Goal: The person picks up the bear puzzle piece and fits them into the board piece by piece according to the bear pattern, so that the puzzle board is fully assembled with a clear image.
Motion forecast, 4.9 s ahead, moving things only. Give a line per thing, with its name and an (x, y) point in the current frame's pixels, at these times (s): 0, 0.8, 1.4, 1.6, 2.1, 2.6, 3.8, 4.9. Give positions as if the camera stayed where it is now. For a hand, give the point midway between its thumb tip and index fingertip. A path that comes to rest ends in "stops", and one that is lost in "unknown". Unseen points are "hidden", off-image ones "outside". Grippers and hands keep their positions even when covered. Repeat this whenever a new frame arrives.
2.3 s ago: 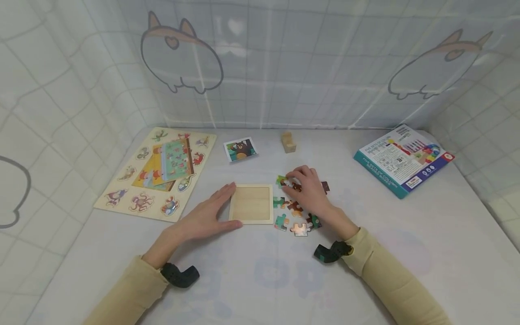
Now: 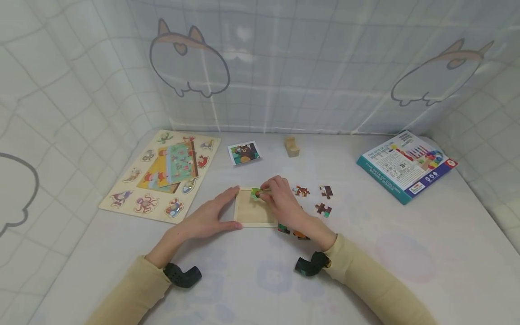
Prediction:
light green corner puzzle piece: (256, 194) (246, 196) stops
right hand: (254, 194) (242, 196) (241, 196) (241, 194) (241, 194) (241, 194) (268, 192) (298, 193)

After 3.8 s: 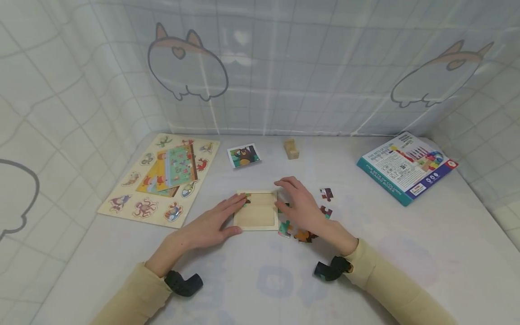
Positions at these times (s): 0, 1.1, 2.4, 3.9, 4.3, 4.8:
brown bear-face puzzle piece: hidden (302, 193) (301, 194) (284, 193) (273, 195) (258, 196)
right hand: (268, 195) (298, 195) (298, 197) (280, 195) (269, 197) (256, 197)

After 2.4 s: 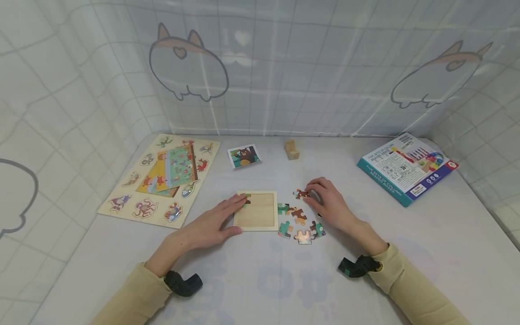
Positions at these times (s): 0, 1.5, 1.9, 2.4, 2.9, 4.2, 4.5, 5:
brown bear-face puzzle piece: (301, 194) (285, 193) (273, 195) (259, 196) stops
right hand: (298, 197) (280, 195) (269, 197) (256, 198) (254, 198) stops

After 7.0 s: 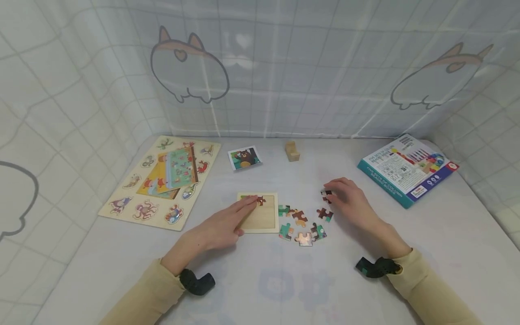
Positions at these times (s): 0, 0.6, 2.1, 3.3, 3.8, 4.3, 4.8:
dark brown corner puzzle piece: (327, 195) (327, 196) (327, 196) (308, 196) (283, 198) (269, 200) (268, 200)
right hand: (320, 193) (326, 194) (325, 197) (306, 197) (281, 198) (265, 199) (263, 200)

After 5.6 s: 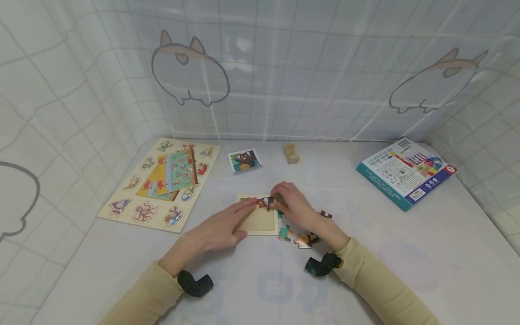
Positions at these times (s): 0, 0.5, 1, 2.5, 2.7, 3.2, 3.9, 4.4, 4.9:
left hand: (244, 220) (254, 217) (257, 221) (257, 221) unknown
right hand: (263, 203) (263, 203) (263, 204) (265, 203) (271, 201) (281, 211) stops

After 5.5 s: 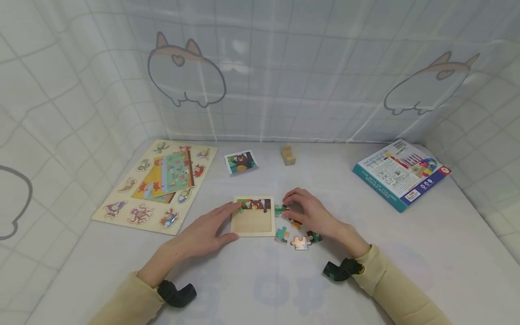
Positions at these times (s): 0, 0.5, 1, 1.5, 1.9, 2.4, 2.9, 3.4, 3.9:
teal and green edge puzzle piece: (280, 210) (281, 209) (260, 209) (245, 211) stops
right hand: (277, 212) (276, 210) (257, 210) (241, 213) (239, 215) (238, 216) (237, 217) (245, 213) (249, 205)

